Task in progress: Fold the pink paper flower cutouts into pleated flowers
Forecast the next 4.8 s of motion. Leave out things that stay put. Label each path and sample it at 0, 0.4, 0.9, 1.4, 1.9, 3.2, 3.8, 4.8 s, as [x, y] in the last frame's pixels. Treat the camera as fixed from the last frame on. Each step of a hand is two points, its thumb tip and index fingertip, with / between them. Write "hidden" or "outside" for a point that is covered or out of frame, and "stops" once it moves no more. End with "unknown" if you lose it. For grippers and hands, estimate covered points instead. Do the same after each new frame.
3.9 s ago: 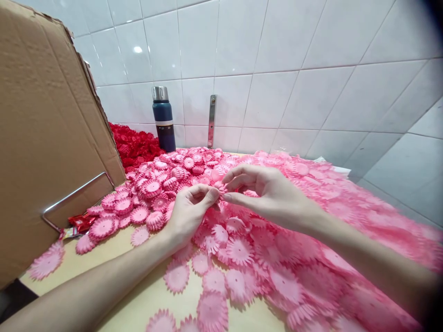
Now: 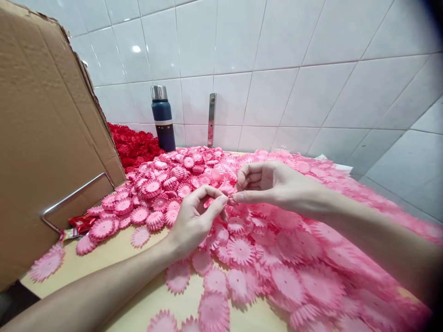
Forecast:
stack of pink flower cutouts: [229, 196] [227, 195] [224, 195] [227, 192] [229, 195] [225, 190] [226, 189] [231, 184]
right hand: [238, 205]/[243, 193] [242, 197]/[247, 190] [248, 186]/[249, 186] [233, 204]/[234, 207] [236, 192]/[239, 201] [242, 187]/[239, 194] [232, 194]/[225, 183] [235, 184]/[230, 178]

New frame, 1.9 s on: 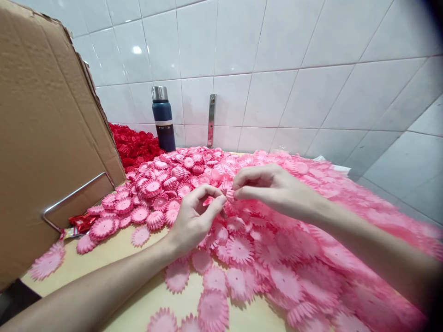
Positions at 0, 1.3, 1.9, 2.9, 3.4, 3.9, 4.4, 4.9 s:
stack of pink flower cutouts: [228, 195] [225, 189] [226, 189] [230, 183] [225, 190] [225, 191] [227, 194] [218, 197]
left hand: [226, 197]/[226, 202] [221, 191]/[219, 201] [226, 196]/[222, 208] [227, 194]/[223, 200] [228, 197]/[226, 202] [227, 198]/[225, 203] [227, 199]/[225, 207] [219, 197]/[218, 208]
right hand: [235, 192]/[238, 201] [241, 187]/[238, 193] [232, 194]/[225, 183] [234, 184]/[229, 177] [230, 200]/[224, 186] [232, 197]/[224, 188] [235, 197]/[230, 189] [248, 191]/[252, 179]

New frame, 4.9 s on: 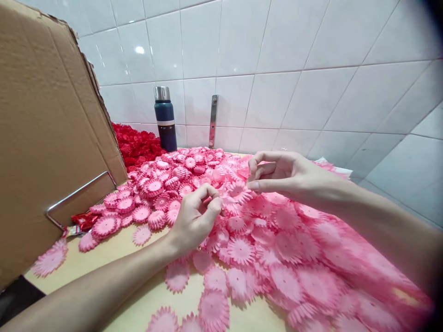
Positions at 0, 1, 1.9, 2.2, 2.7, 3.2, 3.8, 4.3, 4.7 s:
stack of pink flower cutouts: [220, 197] [228, 192] [223, 197] [218, 198] [213, 195] [228, 193] [230, 195] [219, 195] [218, 195]
left hand: [221, 197]/[219, 208] [232, 199]/[226, 206] [220, 198]/[223, 210] [215, 200]/[217, 212] [214, 194]/[213, 203] [231, 198]/[226, 206] [230, 199]/[229, 208] [219, 193]/[219, 207] [217, 193]/[218, 207]
right hand: [250, 192]/[254, 179] [236, 199]/[238, 192] [244, 192]/[252, 185] [249, 186]/[257, 173] [246, 183]/[254, 173] [234, 198]/[236, 194] [233, 203]/[237, 192] [248, 191]/[258, 178] [245, 188]/[255, 174]

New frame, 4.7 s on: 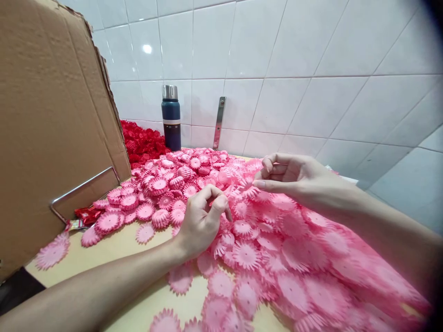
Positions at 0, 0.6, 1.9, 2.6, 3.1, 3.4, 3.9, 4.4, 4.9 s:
stack of pink flower cutouts: [226, 196] [227, 198] [240, 199] [234, 195] [237, 199] [239, 198] [239, 199] [239, 201] [236, 203]
left hand: [225, 195]/[226, 209] [229, 198]/[224, 216] [239, 202]/[240, 210] [233, 198]/[233, 210] [240, 205]/[238, 213] [241, 203]/[238, 212] [237, 204]/[240, 208] [239, 206]/[239, 209] [235, 206]/[236, 215]
right hand: [257, 191]/[266, 178] [254, 192]/[264, 180] [247, 206]/[251, 193] [248, 196]/[250, 199] [242, 205]/[239, 205] [244, 206]/[238, 206] [247, 202]/[240, 202] [244, 206]/[240, 203] [249, 197]/[255, 194]

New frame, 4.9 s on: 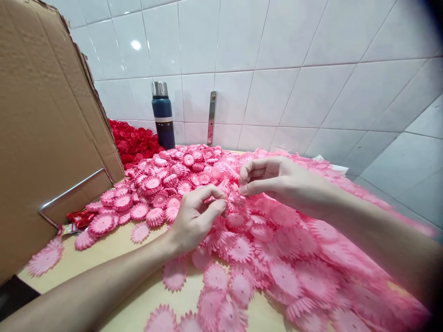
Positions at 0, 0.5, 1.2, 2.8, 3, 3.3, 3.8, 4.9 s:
stack of pink flower cutouts: [227, 197] [220, 191] [227, 187] [221, 188] [217, 184] [212, 185] [214, 187] hidden
small stack of pink flower cutouts: hidden hidden hidden hidden [270, 149] [236, 180] [223, 187] [237, 187]
left hand: [226, 200]/[227, 209] [219, 195]/[220, 206] [228, 194]/[226, 202] [220, 193]/[221, 199] [217, 187]/[217, 185] [215, 186]/[216, 192] [218, 188]/[216, 203] [238, 205]/[229, 206]
right hand: [239, 191]/[245, 187] [242, 178]/[246, 172] [238, 186]/[232, 187] unknown

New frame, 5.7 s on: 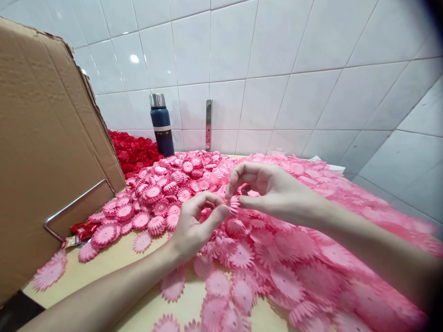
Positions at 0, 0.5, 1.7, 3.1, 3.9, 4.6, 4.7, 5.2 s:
small stack of pink flower cutouts: [233, 204] [219, 194] [212, 197] [259, 228] [260, 236] stops
left hand: [229, 204]/[228, 212] [220, 198]/[223, 205] [210, 192]/[213, 205] [252, 236]/[258, 237] [255, 242]/[253, 245] [253, 242]/[256, 245] stops
right hand: [235, 200]/[232, 191] [221, 203]/[222, 205] [245, 164]/[249, 171] [266, 247]/[264, 220] [265, 255]/[269, 239] [266, 256]/[267, 238] [265, 260]/[266, 240] [265, 263]/[267, 239]

